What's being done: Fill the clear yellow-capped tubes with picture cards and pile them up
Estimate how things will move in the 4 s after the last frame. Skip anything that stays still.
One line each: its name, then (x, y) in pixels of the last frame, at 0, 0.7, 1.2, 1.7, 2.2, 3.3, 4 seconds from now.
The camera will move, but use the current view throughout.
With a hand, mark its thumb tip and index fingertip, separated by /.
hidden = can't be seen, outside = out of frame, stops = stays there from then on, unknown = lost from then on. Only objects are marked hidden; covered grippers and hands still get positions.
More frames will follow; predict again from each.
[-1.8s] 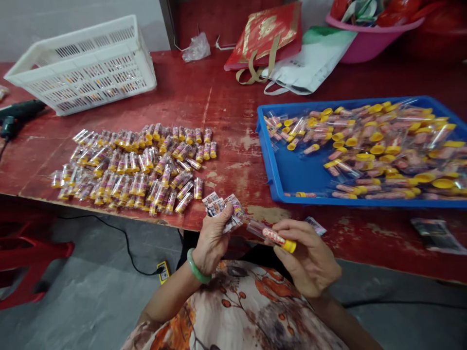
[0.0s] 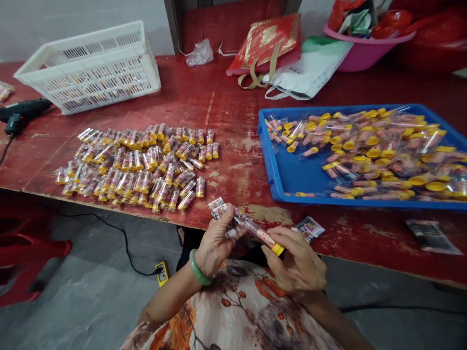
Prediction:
stack of picture cards: (223, 214) (225, 211) (229, 211) (235, 214) stops
clear yellow-capped tube: (261, 234) (251, 222) (252, 219) (256, 220) (255, 219) (254, 216) (253, 216)
left hand: (235, 205)/(233, 212) (244, 212)/(240, 213) (251, 218)/(244, 213) (259, 223)/(254, 217) (256, 221)/(253, 220) (254, 220)/(254, 220) (253, 221)/(257, 221)
right hand: (265, 247)/(272, 237) (256, 240)/(259, 231) (264, 234)/(258, 225) (268, 235)/(261, 233) (264, 234)/(260, 233) (259, 234)/(258, 234) (257, 235)/(259, 206)

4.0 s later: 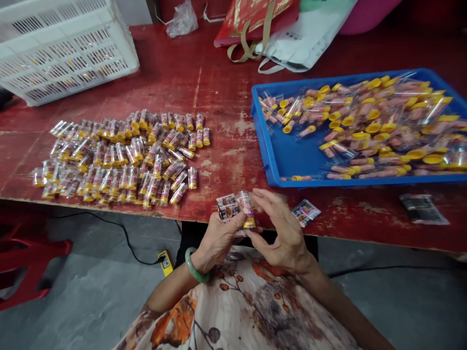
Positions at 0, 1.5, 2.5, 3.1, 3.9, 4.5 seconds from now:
stack of picture cards: (228, 207) (225, 209) (217, 204) (191, 210) (219, 204) (220, 205)
clear yellow-capped tube: (247, 209) (244, 212) (233, 207) (193, 158) (201, 160) (201, 160)
clear yellow-capped tube: hidden hidden hidden hidden (344, 135) (248, 194)
left hand: (247, 213)/(252, 212) (244, 215)/(247, 213) (238, 212)/(238, 207) (191, 196)/(202, 200) (233, 202)/(230, 203) (243, 213)/(239, 203)
right hand: (253, 226)/(253, 198) (256, 225)/(251, 222) (231, 204)/(232, 196) (191, 146)/(198, 144) (328, 140)/(334, 141) (239, 202)/(244, 192)

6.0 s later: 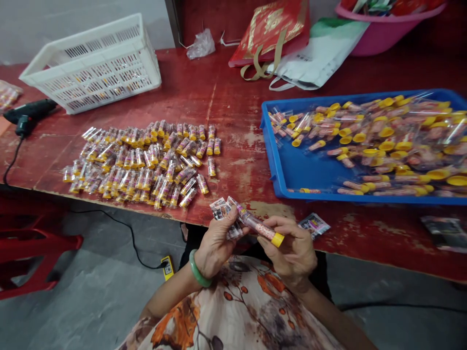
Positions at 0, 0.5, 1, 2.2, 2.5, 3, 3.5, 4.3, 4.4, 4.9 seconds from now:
stack of picture cards: (224, 214) (221, 212) (233, 216) (222, 192) (217, 192) (231, 204) (229, 204) (224, 201) (220, 200) (206, 211)
clear yellow-capped tube: (261, 228) (242, 217) (251, 218) (235, 187) (232, 191) (247, 207) (244, 209) (238, 200) (235, 196) (224, 162)
left hand: (238, 208)/(236, 211) (240, 212)/(238, 212) (256, 223)/(252, 220) (236, 188)/(237, 191) (232, 192)/(235, 192) (248, 210)/(251, 205) (245, 211)/(249, 208) (236, 202)/(242, 200) (231, 198)/(237, 200) (212, 202)/(220, 208)
right hand: (262, 238)/(277, 233) (255, 236)/(253, 224) (265, 230)/(261, 228) (246, 196)/(242, 198) (245, 205)/(244, 192) (252, 195)/(247, 187) (246, 196)/(244, 191) (234, 189)/(236, 185) (232, 185)/(234, 181) (219, 150)/(223, 153)

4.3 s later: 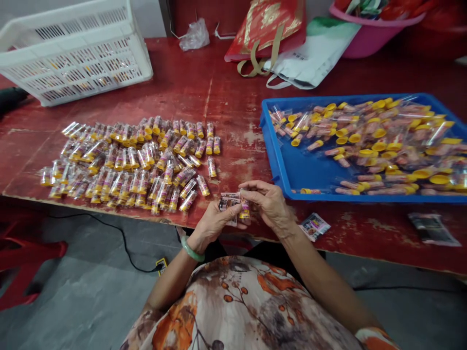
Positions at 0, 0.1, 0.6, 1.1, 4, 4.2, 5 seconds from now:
stack of picture cards: (229, 205) (225, 204) (211, 216) (206, 215) hidden hidden (268, 220)
clear yellow-capped tube: (244, 204) (240, 199) (223, 162) (214, 147) hidden hidden (224, 147)
clear yellow-capped tube: hidden hidden hidden hidden (375, 238) (370, 238) (312, 219)
left hand: (244, 207)/(248, 203) (239, 202)/(242, 203) (217, 206)/(225, 213) (216, 208)/(221, 208) unknown
right hand: (241, 192)/(241, 188) (239, 188)/(239, 184) (220, 150)/(223, 153) (205, 155)/(210, 159) (370, 242)/(355, 227) (360, 245)/(354, 232) (307, 220)/(305, 211)

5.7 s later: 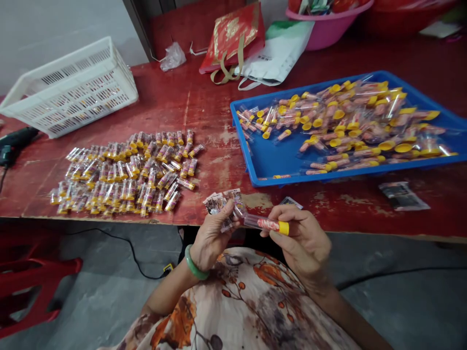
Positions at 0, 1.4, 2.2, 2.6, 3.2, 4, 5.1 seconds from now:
clear yellow-capped tube: (266, 225) (247, 224) (255, 231) (247, 229) (264, 219) (260, 233) (249, 232)
left hand: (233, 201)/(231, 206) (228, 204)/(227, 203) (228, 206)/(226, 205) (236, 210)/(234, 205) (233, 207)/(231, 209) (228, 205)/(228, 205) (234, 211)/(234, 214)
right hand: (274, 231)/(282, 221) (251, 238)/(252, 235) (260, 221)/(254, 219) (246, 218)/(245, 222) (271, 218)/(270, 213) (261, 232)/(260, 230) (247, 222)/(248, 226)

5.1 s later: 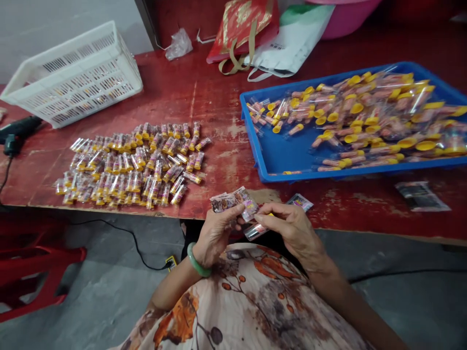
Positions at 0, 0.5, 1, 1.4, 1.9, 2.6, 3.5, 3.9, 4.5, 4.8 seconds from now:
stack of picture cards: (228, 203) (222, 206) (219, 209) (219, 208) (219, 211) (218, 212) (226, 221) (223, 218) (211, 216) (192, 211)
clear yellow-capped tube: (259, 227) (274, 226) (258, 226) (251, 227) (251, 227) (240, 218) (244, 215) (241, 212) (226, 208) (203, 202)
left hand: (244, 205)/(244, 209) (235, 203)/(235, 207) (236, 208)/(236, 211) (235, 209)/(236, 213) (238, 216)/(238, 218) (236, 216)/(236, 220) (242, 226)/(244, 228) (238, 221)/(240, 225) (224, 216)/(227, 222) (202, 205)/(208, 217)
right hand: (258, 217)/(258, 221) (275, 227)/(276, 222) (256, 236)/(261, 230) (250, 238)/(252, 236) (249, 237)/(250, 232) (246, 233)/(246, 226) (254, 229)/(251, 231) (246, 230)/(243, 232) (232, 225)/(230, 230) (212, 212)/(209, 214)

